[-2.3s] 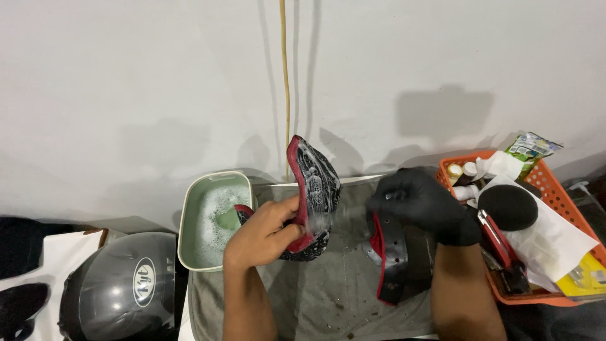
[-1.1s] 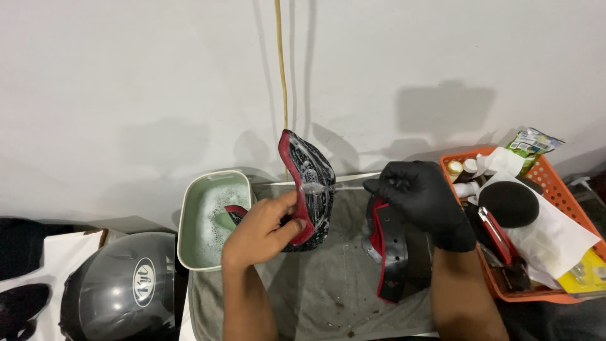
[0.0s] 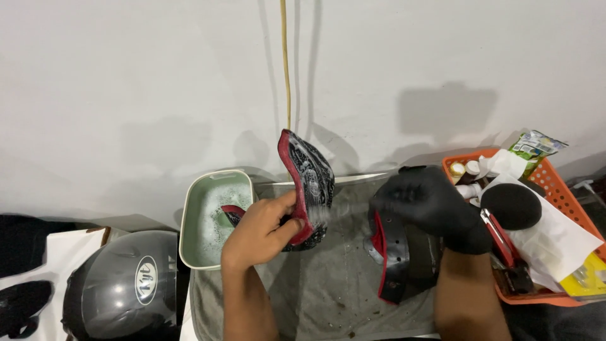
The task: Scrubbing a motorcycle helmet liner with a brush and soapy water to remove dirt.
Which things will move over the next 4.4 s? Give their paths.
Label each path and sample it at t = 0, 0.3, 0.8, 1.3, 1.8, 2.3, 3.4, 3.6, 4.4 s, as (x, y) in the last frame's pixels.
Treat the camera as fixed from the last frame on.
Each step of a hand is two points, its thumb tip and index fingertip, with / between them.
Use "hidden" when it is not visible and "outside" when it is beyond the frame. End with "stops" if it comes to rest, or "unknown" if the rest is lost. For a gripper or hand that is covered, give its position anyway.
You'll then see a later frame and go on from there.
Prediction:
black and red helmet liner pad: (310, 196) (307, 192) (301, 191) (311, 201) (328, 207) (332, 212) (321, 206) stops
clear toothbrush: (364, 205) (365, 212) (363, 207) (365, 205) (372, 200) (371, 200) (379, 187) (377, 195) (384, 182)
left hand: (293, 222)/(311, 205) (295, 220)/(311, 202) (293, 222)/(310, 201) (295, 228)/(304, 227) (305, 237)/(298, 236) (306, 242)/(303, 242) (300, 240)/(300, 238) (304, 237)/(299, 241) (303, 241)/(299, 243)
right hand: (373, 206)/(379, 204) (367, 204)/(379, 209) (371, 203)/(378, 201) (374, 205)/(380, 202) (382, 198)/(377, 197) (380, 197)/(373, 196) (385, 182)/(393, 193) (384, 190)/(386, 192) (393, 178)/(399, 190)

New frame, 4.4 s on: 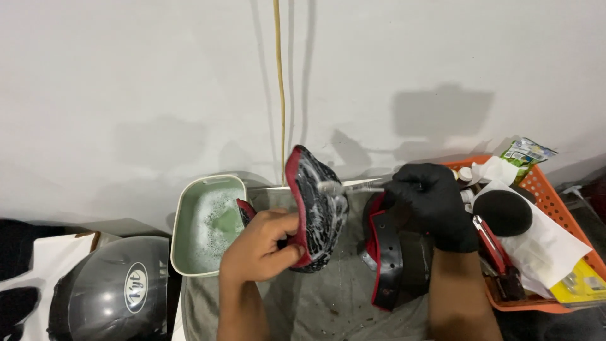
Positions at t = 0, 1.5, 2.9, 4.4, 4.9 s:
black and red helmet liner pad: (317, 213) (338, 213) (340, 213) (341, 215) (333, 206)
clear toothbrush: (379, 189) (374, 201) (377, 196) (385, 181) (384, 181)
left hand: (297, 249)/(293, 250) (317, 249)/(312, 244) (319, 250)/(313, 247) (316, 252)/(311, 250) (314, 245)/(308, 239)
right hand: (388, 185)/(394, 196) (383, 195)/(386, 202) (383, 196)/(392, 204) (398, 168)/(403, 185) (397, 181)/(397, 181)

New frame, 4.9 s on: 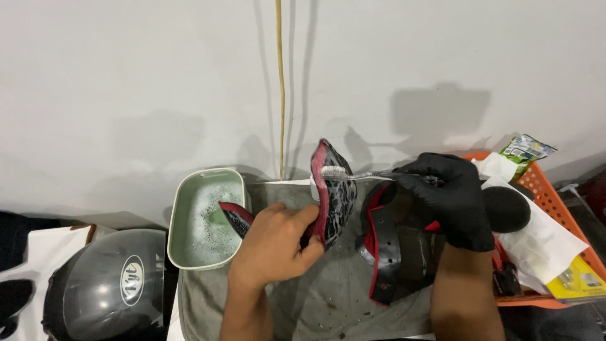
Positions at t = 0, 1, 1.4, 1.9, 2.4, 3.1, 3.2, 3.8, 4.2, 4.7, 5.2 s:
black and red helmet liner pad: (333, 201) (328, 194) (327, 193) (325, 194) (321, 193) (319, 192) (315, 190) (317, 191) (318, 191) (326, 196) (330, 199)
clear toothbrush: (384, 176) (390, 180) (385, 199) (382, 205) (388, 209) (379, 213) (378, 199) (377, 213) (383, 210) (391, 203) (391, 191)
left hand: (313, 239)/(307, 233) (328, 232)/(307, 223) (324, 232)/(306, 222) (324, 235)/(304, 224) (318, 234)/(300, 225) (314, 240)/(299, 226) (320, 235)/(296, 228) (318, 236)/(297, 227) (317, 237)/(298, 225) (321, 237)/(302, 227) (321, 239)/(305, 232)
right hand: (398, 176)/(398, 176) (411, 172)/(421, 170) (397, 201)/(401, 189) (397, 201)/(396, 195) (401, 206)/(406, 200) (397, 209)/(396, 203) (402, 197)/(409, 192) (394, 205)/(397, 199) (399, 206)/(402, 199) (409, 199)/(422, 200) (413, 192)/(416, 188)

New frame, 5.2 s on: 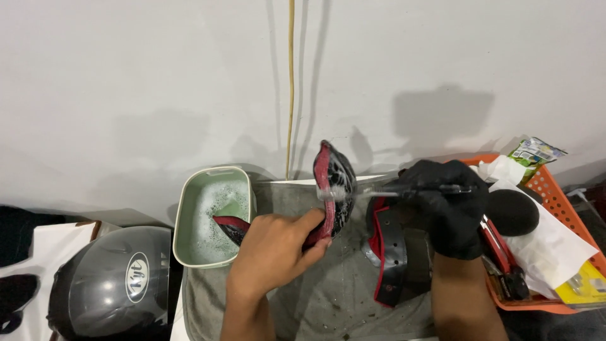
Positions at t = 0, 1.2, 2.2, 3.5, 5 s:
black and red helmet liner pad: (335, 199) (336, 201) (324, 193) (321, 193) (316, 190)
clear toothbrush: (398, 191) (400, 194) (391, 214) (389, 221) (376, 212)
left hand: (326, 239)/(309, 232) (327, 245)/(308, 236) (321, 239)/(302, 230) (316, 249)/(317, 212) (318, 251)/(309, 219)
right hand: (420, 193)/(423, 189) (422, 196)/(431, 192) (405, 212)/(408, 206) (407, 212)/(404, 216) (404, 211)/(401, 208)

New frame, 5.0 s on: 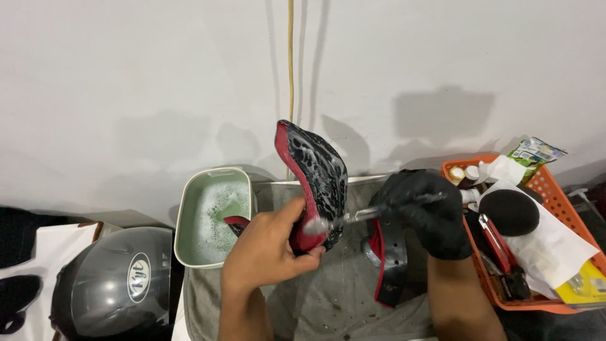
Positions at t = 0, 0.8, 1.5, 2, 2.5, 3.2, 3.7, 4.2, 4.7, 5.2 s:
black and red helmet liner pad: (316, 190) (317, 191) (317, 190) (306, 180) (294, 171) (292, 167) (290, 164) (294, 164) (298, 163) (286, 161)
clear toothbrush: (376, 212) (375, 210) (378, 204) (379, 205) (383, 193) (370, 214) (371, 215) (370, 208) (380, 212) (383, 196)
left hand: (318, 251)/(310, 220) (320, 252)/(309, 224) (321, 250)/(311, 217) (325, 237)/(299, 215) (321, 237)/(310, 183) (329, 231)/(313, 177) (323, 227)/(306, 171) (322, 224)/(304, 177) (325, 227)/(306, 179) (323, 227)/(306, 200)
right hand: (403, 211)/(401, 208) (400, 211)/(398, 207) (404, 203)/(406, 198) (397, 214)/(390, 211) (392, 208)/(386, 203) (390, 212)/(386, 205) (386, 206)/(386, 201) (379, 200)/(377, 198) (390, 194)/(389, 194) (394, 195)/(391, 196)

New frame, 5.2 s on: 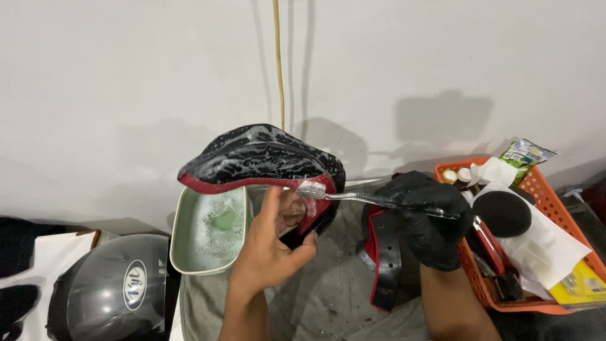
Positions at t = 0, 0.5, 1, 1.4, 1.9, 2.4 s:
black and red helmet liner pad: (276, 169) (272, 178) (226, 188) (139, 212) (140, 209) (164, 201)
clear toothbrush: (377, 201) (375, 210) (376, 188) (256, 224) hidden hidden
left hand: (315, 233)/(297, 207) (293, 212)/(262, 223) (246, 212)/(202, 191) (174, 216)/(149, 223) (174, 207)/(162, 218) (214, 187)/(210, 198)
right hand: (388, 200)/(385, 201) (380, 189)/(375, 191) (350, 190)/(343, 194) (249, 230)/(251, 223) (263, 201)/(264, 208) (291, 193)/(282, 199)

